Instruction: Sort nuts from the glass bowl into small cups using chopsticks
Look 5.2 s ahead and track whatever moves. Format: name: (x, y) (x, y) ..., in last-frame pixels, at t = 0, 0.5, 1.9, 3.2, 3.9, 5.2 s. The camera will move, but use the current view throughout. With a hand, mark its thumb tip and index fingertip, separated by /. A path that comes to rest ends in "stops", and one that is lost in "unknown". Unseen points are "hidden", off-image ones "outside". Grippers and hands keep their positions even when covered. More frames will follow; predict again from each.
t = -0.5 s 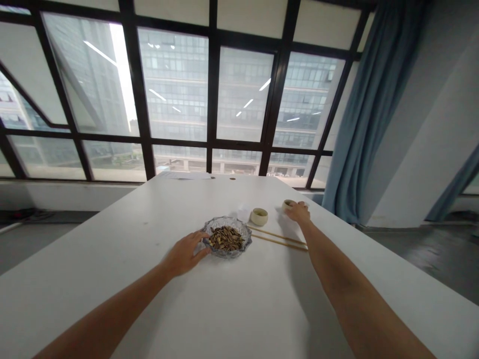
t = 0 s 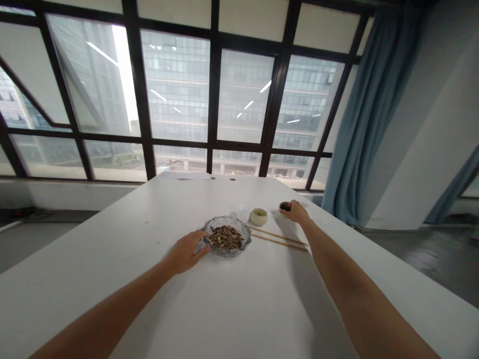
small green ceramic cup: (285, 208) (281, 211) (232, 223) (276, 216) stops
small translucent plastic cup: (302, 209) (302, 209) (302, 209) (303, 206) (306, 212) (237, 211)
right hand: (282, 210)/(289, 207) (275, 212)/(282, 208) (236, 226)/(224, 214) (296, 202)/(302, 202) (296, 206)/(309, 203) (238, 215)/(233, 202)

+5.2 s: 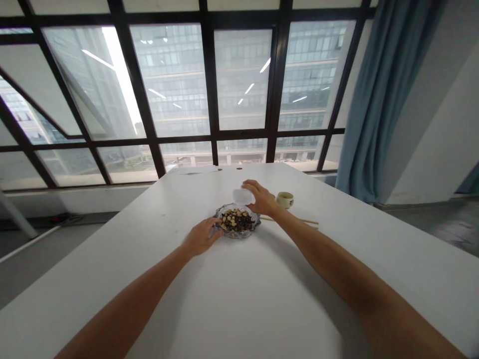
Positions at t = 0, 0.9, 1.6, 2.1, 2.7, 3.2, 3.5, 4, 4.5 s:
glass bowl of nuts: (237, 220) (236, 221) (236, 222) (225, 228) (166, 239) (158, 236) (162, 233) (159, 230) (160, 229)
small green ceramic cup: (285, 199) (285, 199) (281, 200) (265, 179) (166, 202) (162, 205) stops
small translucent plastic cup: (243, 196) (290, 189) (285, 188) (271, 167) (160, 186) (159, 188) (176, 197) (180, 208) (180, 208)
left hand: (222, 232)/(222, 223) (220, 232)/(221, 222) (219, 227)/(219, 225) (207, 227)/(205, 232) (152, 231)/(149, 229) (141, 229)/(139, 227) stops
right hand: (246, 202)/(239, 189) (281, 189)/(295, 183) (276, 191)/(289, 187) (264, 169)/(274, 167) (162, 196)/(171, 189) (162, 195)/(172, 190) (178, 201)/(187, 197) (229, 190)/(234, 187) (245, 200)/(249, 199)

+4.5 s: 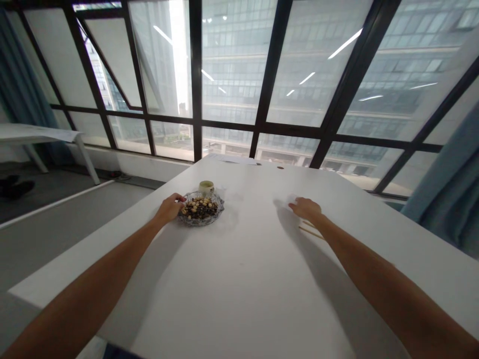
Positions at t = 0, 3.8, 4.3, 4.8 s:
glass bowl of nuts: (200, 208) (222, 212) (266, 223) (288, 232)
small translucent plastic cup: (293, 202) (237, 196) stops
left hand: (182, 205)/(184, 202) (205, 210)/(197, 202) (253, 223)/(240, 215) (233, 194)/(227, 189)

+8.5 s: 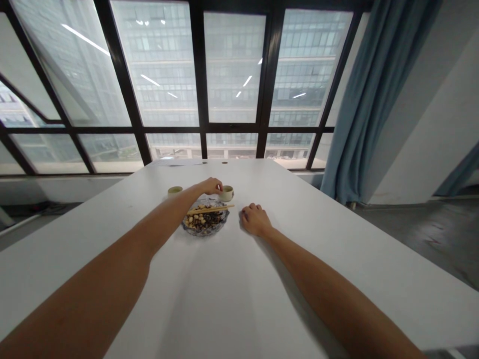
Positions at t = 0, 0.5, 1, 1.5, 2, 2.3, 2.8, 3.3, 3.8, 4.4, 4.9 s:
small green ceramic cup: (175, 191) (175, 191) (175, 191) (175, 197) (187, 195) stops
pair of wooden chopsticks: (207, 209) (207, 209) (207, 209) (207, 209) (207, 209) (207, 209) (207, 209) (209, 210) (210, 211) (210, 198) (225, 192)
left hand: (219, 193)/(221, 191) (212, 189)/(213, 185) (204, 191)/(206, 189) (188, 193)/(187, 189) (193, 194)/(197, 191) (192, 194)/(196, 191) (187, 195)/(186, 198) (182, 209)/(184, 212) (182, 214)/(183, 215) (180, 210)/(178, 216) (191, 198)/(191, 195)
right hand: (243, 215)/(244, 213) (243, 215)/(243, 212) (244, 215)/(244, 212) (244, 215)/(244, 212) (244, 215)/(244, 212) (244, 215)/(244, 212) (243, 215)/(243, 205) (232, 224)/(228, 203) (229, 216)/(228, 206) (227, 211)/(234, 198) (223, 179)/(223, 193)

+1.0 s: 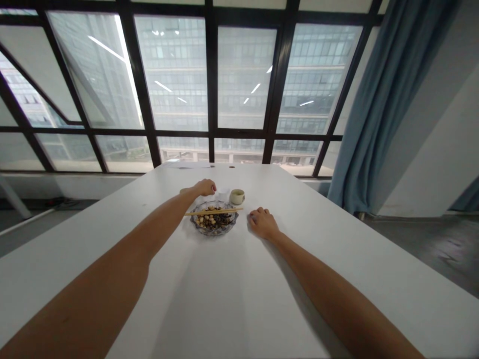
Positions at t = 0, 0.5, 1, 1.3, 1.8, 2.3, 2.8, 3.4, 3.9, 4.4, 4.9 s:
small green ceramic cup: (184, 191) (189, 198) (198, 196) stops
pair of wooden chopsticks: (213, 211) (213, 211) (213, 211) (213, 211) (213, 211) (217, 212) (219, 213) (220, 200) (234, 195) (251, 213) (250, 203)
left hand: (212, 194)/(214, 192) (198, 195)/(196, 191) (202, 196)/(206, 193) (201, 196)/(204, 193) (198, 196)/(196, 199) (193, 210)/(194, 212) (193, 214)/(193, 215) (192, 210)/(189, 216) (202, 200)/(202, 197) (198, 211)/(199, 206) (195, 209)/(197, 206)
right hand: (251, 218)/(251, 216) (251, 219)/(251, 216) (251, 219)/(251, 216) (251, 219)/(251, 216) (251, 219)/(250, 209) (240, 226)/(236, 206) (237, 219)/(236, 209) (236, 213)/(243, 201) (234, 182)/(232, 196) (239, 202)/(238, 211) (242, 194)/(239, 206)

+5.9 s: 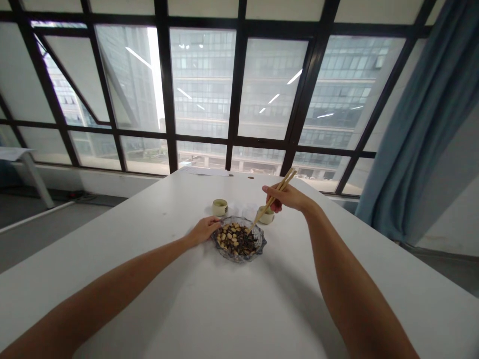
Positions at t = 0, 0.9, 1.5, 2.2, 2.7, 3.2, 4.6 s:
right hand: (262, 186)/(269, 203) (259, 197)/(268, 206) (261, 191)/(268, 204) (259, 194)/(267, 207) (260, 193)/(270, 207) (257, 195)/(268, 209) (257, 201)/(271, 211)

